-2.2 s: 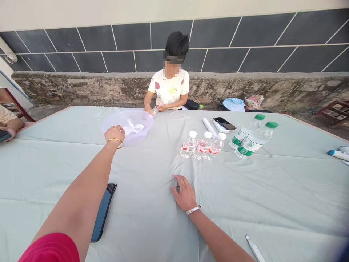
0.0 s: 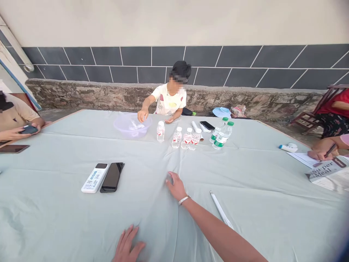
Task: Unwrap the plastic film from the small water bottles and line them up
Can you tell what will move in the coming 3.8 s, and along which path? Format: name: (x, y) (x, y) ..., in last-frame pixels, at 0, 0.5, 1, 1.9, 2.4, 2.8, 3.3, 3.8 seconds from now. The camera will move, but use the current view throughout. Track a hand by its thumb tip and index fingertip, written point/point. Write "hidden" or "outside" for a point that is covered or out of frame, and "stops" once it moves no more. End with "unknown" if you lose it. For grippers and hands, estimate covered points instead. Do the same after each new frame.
small water bottle with red label: (160, 131) (163, 129) (167, 186) (171, 260) (158, 257) (157, 254) (169, 251) outside
white utility knife: (221, 210) (221, 210) (221, 210) (204, 203) outside (221, 214) (231, 227) (231, 227)
clear plastic film: (160, 132) (163, 131) (168, 189) outside outside outside outside outside
right hand: (168, 180)/(166, 171) (158, 136)/(165, 133) (173, 182)/(165, 188) (210, 212)/(205, 215) outside (227, 223)/(223, 216) (173, 220)/(171, 230) (199, 231)/(196, 241)

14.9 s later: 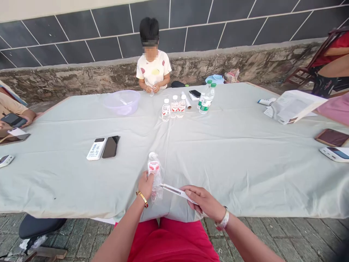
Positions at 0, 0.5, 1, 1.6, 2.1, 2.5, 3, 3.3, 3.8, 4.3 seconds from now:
small water bottle with red label: (154, 175) (159, 177) (158, 174) (148, 172) (151, 174) (149, 171) (150, 173) (155, 174) (178, 144) (179, 143)
white utility knife: (179, 193) (189, 156) (190, 159) stops
clear plastic film: (155, 180) (160, 182) (160, 180) (159, 175) (161, 175) (155, 175) (138, 181) (141, 175) (141, 174) (151, 208)
left hand: (151, 171)/(152, 174) (158, 174)/(151, 170) (158, 175)/(152, 172) (141, 169)/(152, 172) (146, 172)/(141, 169) (145, 171)/(143, 170) (124, 165)/(126, 165) (134, 169)/(137, 167) (126, 188)/(130, 186) (152, 198)/(150, 204)
right hand: (185, 188)/(178, 190) (186, 161)/(186, 154) (165, 154)/(164, 158) (173, 152)/(172, 155) (174, 154)/(174, 157) (165, 158)/(157, 153) (154, 160)/(158, 156) (149, 173)/(158, 154) (174, 149)/(184, 132) (145, 217)/(131, 175)

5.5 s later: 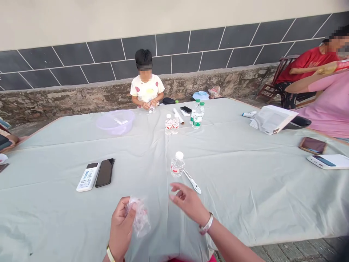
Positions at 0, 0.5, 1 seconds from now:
small water bottle with red label: (177, 164) (165, 147) (161, 127)
clear plastic film: (139, 216) (142, 206) (136, 183)
left hand: (137, 205)/(138, 206) (139, 198)/(140, 204) (132, 178)/(131, 179)
right hand: (171, 196)/(171, 188) (162, 154)/(167, 149) (158, 135)/(166, 132)

